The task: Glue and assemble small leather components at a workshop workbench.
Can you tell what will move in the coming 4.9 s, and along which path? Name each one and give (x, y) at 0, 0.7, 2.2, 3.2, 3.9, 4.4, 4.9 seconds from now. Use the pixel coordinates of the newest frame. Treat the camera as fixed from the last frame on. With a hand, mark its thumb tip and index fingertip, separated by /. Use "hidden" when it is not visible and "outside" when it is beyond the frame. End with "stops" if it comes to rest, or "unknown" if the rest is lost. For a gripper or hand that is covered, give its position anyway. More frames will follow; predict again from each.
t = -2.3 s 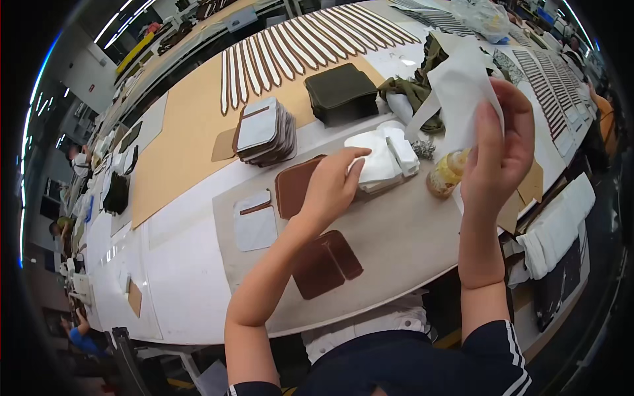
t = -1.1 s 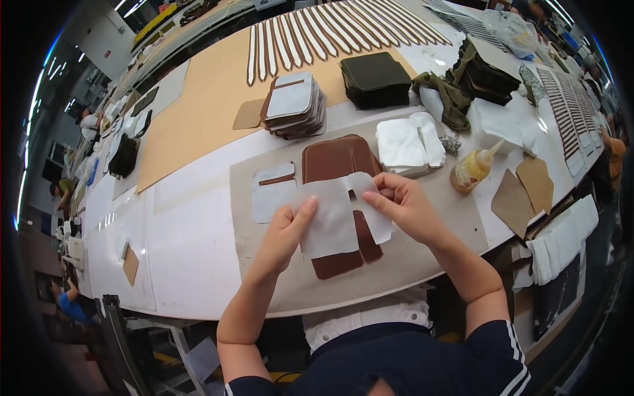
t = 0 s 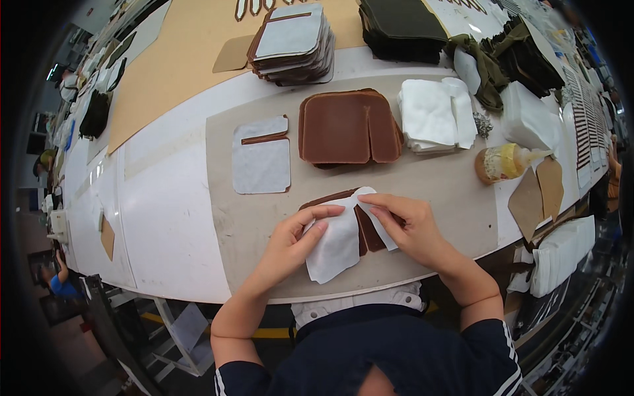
white slotted lining sheet: (343, 236) (343, 234) (279, 201) (205, 225) (200, 226) (199, 214) (201, 214)
brown slotted leather piece: (366, 230) (366, 230) (366, 230) (340, 231) (294, 224) (368, 216) (370, 223)
left hand: (327, 223)/(342, 210) (328, 221)/(342, 206) (255, 217)/(259, 198) (182, 233)/(173, 215) (174, 235)/(167, 220) (167, 225)/(160, 211) (171, 223)/(165, 208)
right hand: (375, 212)/(365, 190) (375, 214)/(366, 200) (378, 209)/(373, 185) (326, 205)/(318, 200) (320, 200)/(313, 187) (395, 213)/(387, 205) (417, 239)/(429, 207)

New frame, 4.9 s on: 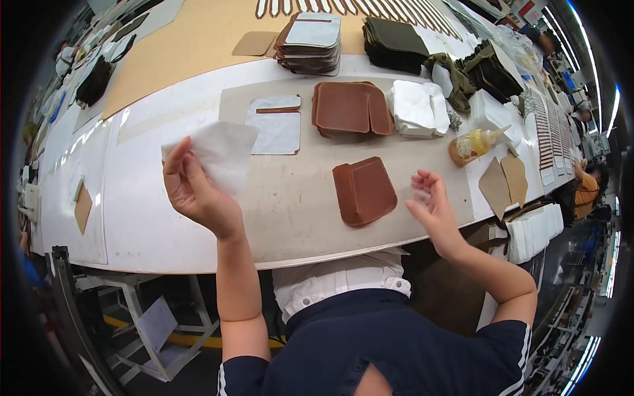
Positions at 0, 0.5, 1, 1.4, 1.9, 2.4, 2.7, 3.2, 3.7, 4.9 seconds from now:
white slotted lining sheet: (220, 153) (226, 153) (228, 153) (232, 155) (242, 156) (245, 156) (274, 165) (270, 172) (291, 185) (340, 144)
brown slotted leather piece: (365, 191) (360, 185) (358, 186) (352, 191) (354, 195) (356, 198) (357, 196) (352, 198) (361, 200) (361, 200)
left hand: (184, 159)/(185, 140) (193, 158)/(194, 140) (195, 156)/(199, 141) (197, 156)/(202, 141) (209, 156)/(211, 140) (211, 155)/(215, 139) (234, 157)/(237, 139) (238, 158)/(240, 140) (272, 175)/(278, 150) (281, 168)/(322, 178)
right hand: (407, 202)/(415, 177) (356, 221)/(350, 216) (353, 209)/(350, 199) (346, 221)/(341, 208) (369, 212)/(368, 198) (374, 212)/(374, 199) (375, 201)/(376, 188) (353, 203)/(343, 194) (353, 196)/(346, 174) (362, 159)/(357, 141)

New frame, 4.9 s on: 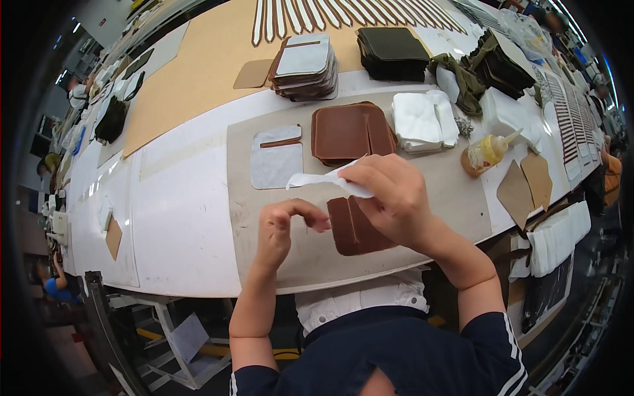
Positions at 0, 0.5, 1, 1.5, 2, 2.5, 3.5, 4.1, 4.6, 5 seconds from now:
white slotted lining sheet: (332, 179) (313, 193) (337, 198) (307, 199) (367, 195) (374, 203) (369, 223) stops
left hand: (273, 212)/(323, 209) (301, 196)/(310, 176) (274, 207)/(263, 144) (285, 168)/(324, 160) (304, 174)/(328, 156) (335, 205)/(345, 197) (345, 247)/(341, 232) stops
right hand: (357, 191)/(346, 177) (359, 208)/(348, 197) (342, 190)/(335, 180) (379, 180)/(373, 144) (377, 197)/(370, 184) (390, 196)/(383, 197) (387, 235)/(395, 227) (385, 237)/(399, 232) stops

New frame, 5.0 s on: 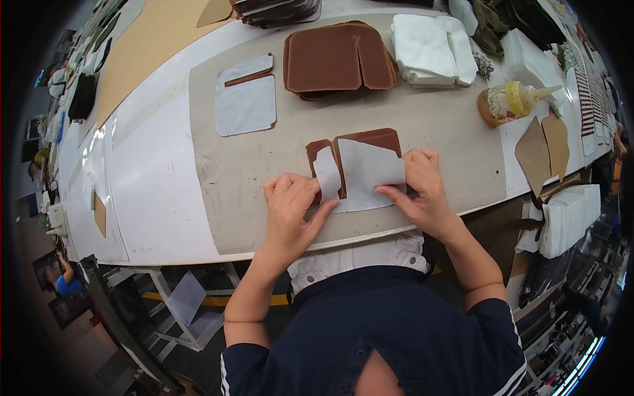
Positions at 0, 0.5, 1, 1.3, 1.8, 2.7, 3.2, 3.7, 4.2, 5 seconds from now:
left hand: (333, 202)/(328, 185) (332, 203)/(328, 184) (331, 203)/(324, 189) (331, 202)/(327, 190) (331, 202)/(327, 190) (333, 203)/(327, 188) (328, 189)/(315, 167) (319, 174)/(313, 165) (321, 185)/(314, 177) (320, 183)/(313, 175)
right hand: (381, 190)/(399, 185) (381, 190)/(395, 180) (381, 186)/(392, 171) (383, 190)/(389, 170) (383, 189)/(389, 170) (385, 187)/(392, 180) (381, 169)/(382, 142) (379, 157)/(383, 148) (383, 155)/(385, 146) (375, 145)/(383, 136)

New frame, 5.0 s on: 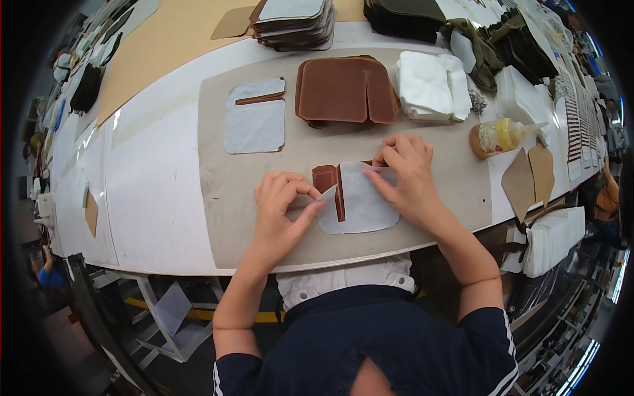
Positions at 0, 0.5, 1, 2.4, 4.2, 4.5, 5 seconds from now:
white slotted lining sheet: (358, 199) (358, 198) (359, 197) (355, 196) (349, 210) (355, 196) (359, 196)
right hand: (373, 173)/(382, 166) (380, 171)/(388, 157) (390, 187)/(386, 167) (354, 259)/(349, 189) (345, 196)/(341, 183) (355, 222)/(347, 217) (370, 251)/(360, 251)

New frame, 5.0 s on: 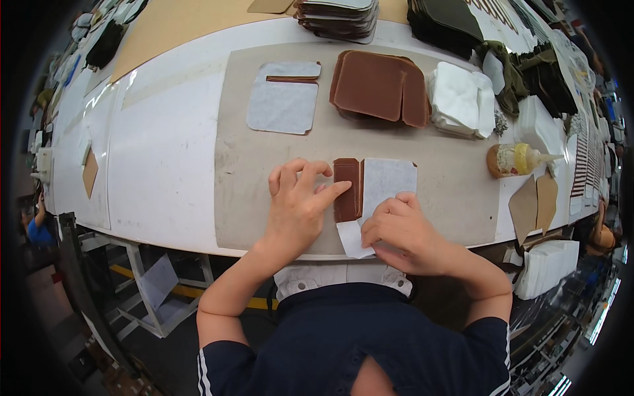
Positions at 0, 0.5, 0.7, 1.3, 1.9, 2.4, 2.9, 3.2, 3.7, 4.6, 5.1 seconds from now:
left hand: (322, 194)/(345, 187) (310, 214)/(331, 206) (309, 216)/(328, 207) (314, 214)/(337, 204) (314, 214)/(339, 203) (309, 237)/(338, 223) (314, 238)/(340, 224) (313, 236)/(340, 223) (314, 236)/(340, 222) (321, 242)/(347, 218) (327, 244)/(345, 220)
right hand: (380, 249)/(372, 247) (361, 204)/(361, 196) (353, 204)/(355, 195) (372, 219)/(364, 213) (381, 232)/(372, 228) (369, 205)/(362, 199) (368, 198)/(360, 192) (367, 197)/(359, 191) (368, 197)/(360, 190) (360, 181)/(362, 175) (355, 180)/(359, 174)

